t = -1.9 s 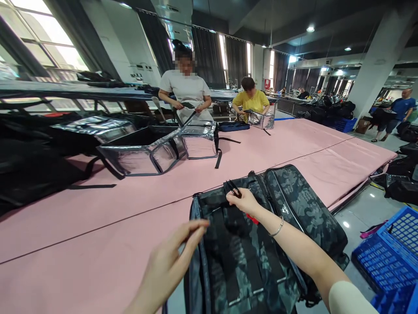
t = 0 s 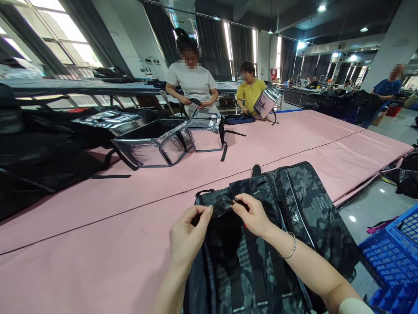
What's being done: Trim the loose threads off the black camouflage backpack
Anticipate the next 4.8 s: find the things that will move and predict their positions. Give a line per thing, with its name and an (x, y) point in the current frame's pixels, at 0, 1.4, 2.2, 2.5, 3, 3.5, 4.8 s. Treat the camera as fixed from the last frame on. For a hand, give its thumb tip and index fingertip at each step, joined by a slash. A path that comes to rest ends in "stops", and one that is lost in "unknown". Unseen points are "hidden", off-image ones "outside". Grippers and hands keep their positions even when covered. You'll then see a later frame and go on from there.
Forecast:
black camouflage backpack: (271, 242) (271, 243) (271, 242) (268, 241) (268, 241) (269, 240) (264, 238)
black thread snips with red ribbon: (235, 201) (231, 206) (236, 202) (236, 209) (244, 201) (240, 207) (242, 203)
left hand: (211, 208)/(208, 215) (209, 208)/(208, 214) (209, 209)/(208, 215) (219, 215)/(220, 215) (213, 212)/(214, 215) (220, 213)/(219, 215) (222, 215)/(219, 213)
right hand: (233, 204)/(232, 206) (229, 211)/(231, 206) (234, 204)/(231, 207) (218, 216)/(229, 217) (230, 208)/(236, 210) (225, 214)/(231, 214) (222, 213)/(233, 213)

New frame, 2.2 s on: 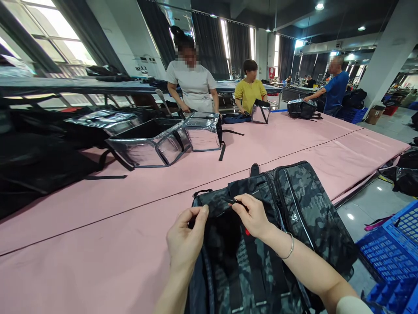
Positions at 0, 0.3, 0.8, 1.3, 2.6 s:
left hand: (207, 209)/(206, 216) (217, 215)/(218, 215) (211, 212)/(211, 215) (218, 213)/(218, 215) (220, 215)/(217, 213)
right hand: (232, 204)/(229, 207) (216, 217)/(227, 217) (228, 208)/(235, 210) (223, 214)/(230, 214) (220, 213)/(231, 213)

